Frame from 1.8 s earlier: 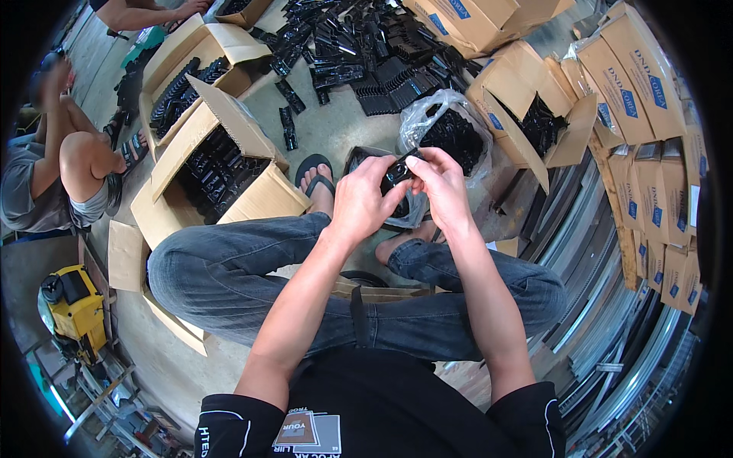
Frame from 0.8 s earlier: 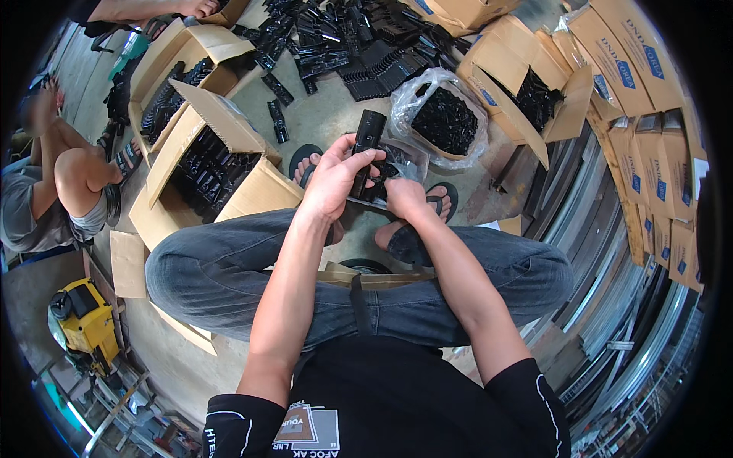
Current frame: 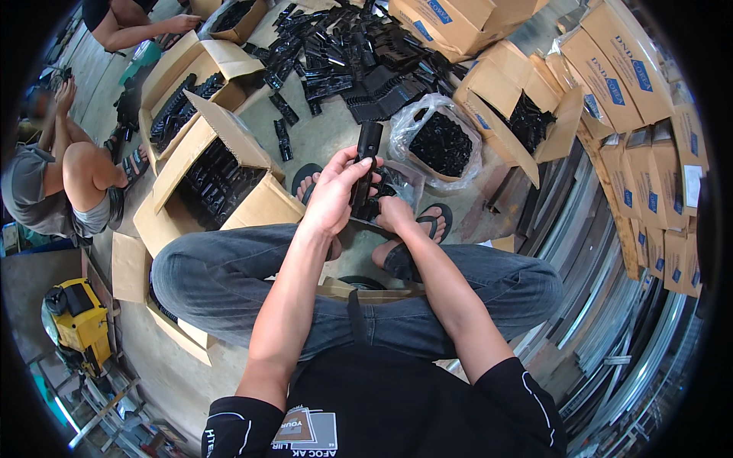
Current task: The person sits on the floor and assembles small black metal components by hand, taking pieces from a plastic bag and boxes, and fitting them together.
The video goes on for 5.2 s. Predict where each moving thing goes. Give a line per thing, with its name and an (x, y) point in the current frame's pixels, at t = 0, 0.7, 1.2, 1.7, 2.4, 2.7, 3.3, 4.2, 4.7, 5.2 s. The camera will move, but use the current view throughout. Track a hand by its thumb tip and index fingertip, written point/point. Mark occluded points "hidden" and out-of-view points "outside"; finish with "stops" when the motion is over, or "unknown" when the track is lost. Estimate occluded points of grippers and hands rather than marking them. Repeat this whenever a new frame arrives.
long black metal joint bracket: (364, 166) (361, 148) stops
left hand: (367, 161)/(369, 151) (367, 158)/(360, 142) (367, 158)/(357, 139) stops
right hand: (383, 217)/(383, 212) (372, 149)/(371, 140) (375, 148)/(377, 141) (374, 149)/(375, 140) (372, 144)/(374, 139) (372, 144)/(375, 139) (372, 141)/(378, 144) stops

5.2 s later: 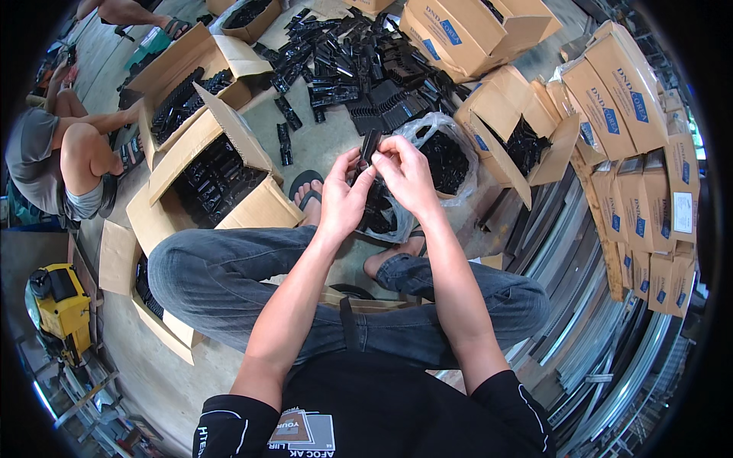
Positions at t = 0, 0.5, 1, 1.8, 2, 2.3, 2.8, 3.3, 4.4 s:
long black metal joint bracket: (366, 158) (366, 158) (366, 159) (355, 172) (348, 170) (351, 170) (351, 168) (337, 162) (343, 165)
small black nut: hidden hidden hidden hidden hidden hidden (422, 143) (412, 158) hidden
left hand: (372, 170)/(363, 149) (372, 169)/(362, 149) (368, 164)/(366, 151) (354, 163)/(369, 160) (366, 174)/(365, 166) (357, 171)/(368, 163) (349, 166)/(372, 167) (337, 161)/(353, 163) (347, 161)/(366, 157)
right hand: (380, 150)/(383, 157) (379, 150)/(384, 162) (396, 137)/(385, 155) (439, 184)/(440, 181) (442, 185)/(442, 181) (443, 178)/(444, 175) (429, 147)/(420, 139) (419, 157)/(409, 149) (364, 181)/(368, 180)

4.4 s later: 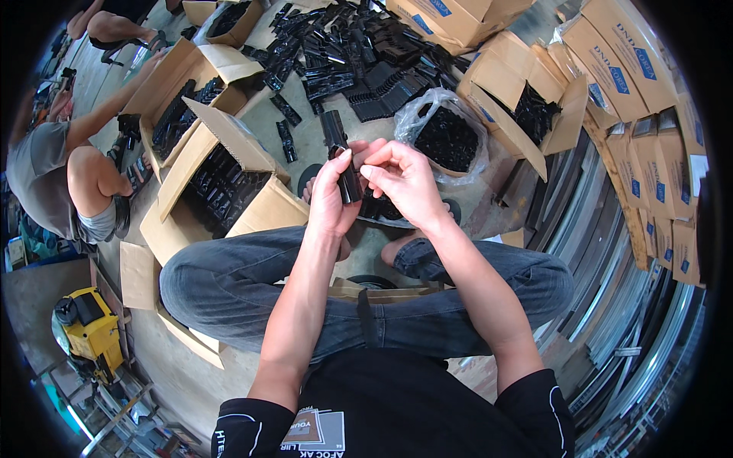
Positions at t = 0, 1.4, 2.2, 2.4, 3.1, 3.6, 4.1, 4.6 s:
right hand: (364, 171)/(368, 169) (364, 177)/(365, 173) (362, 176)/(366, 174) (362, 177)/(366, 175) (359, 181)/(362, 180) stops

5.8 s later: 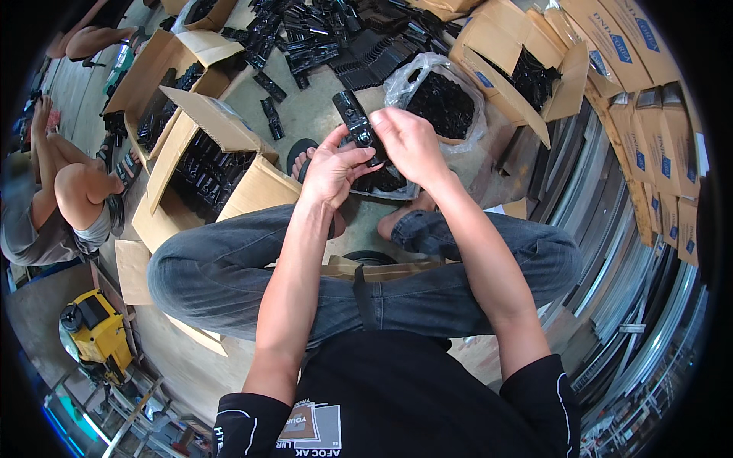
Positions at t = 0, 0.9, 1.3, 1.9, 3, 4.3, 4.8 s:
long black metal joint bracket: (360, 129) (354, 118) (346, 112) (340, 110) (344, 111) stops
left hand: (368, 152)/(362, 126) (367, 142)/(358, 118) (363, 137)/(351, 113) (357, 133)/(346, 112) (358, 135)/(349, 113) stops
right hand: (377, 116)/(385, 130) (391, 187)/(392, 184) (392, 190)/(391, 186) (390, 187)/(390, 182) (386, 188)/(390, 181) (385, 151)/(386, 150) (368, 111)/(364, 111)

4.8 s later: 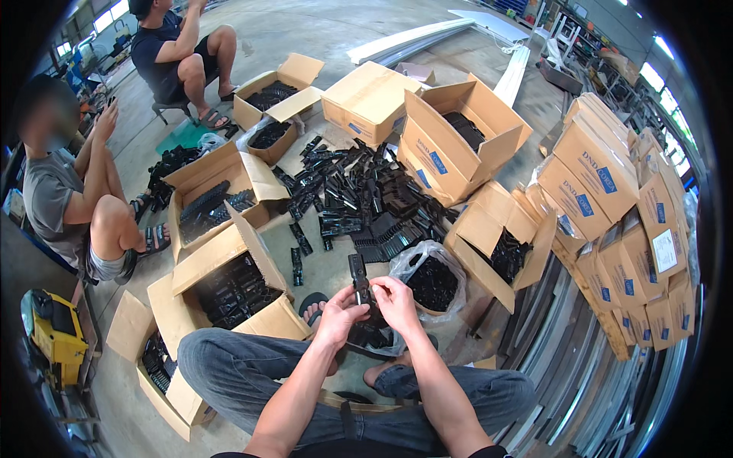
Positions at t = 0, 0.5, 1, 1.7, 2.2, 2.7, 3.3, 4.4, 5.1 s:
right hand: (376, 286)/(373, 284) (368, 295)/(370, 290) stops

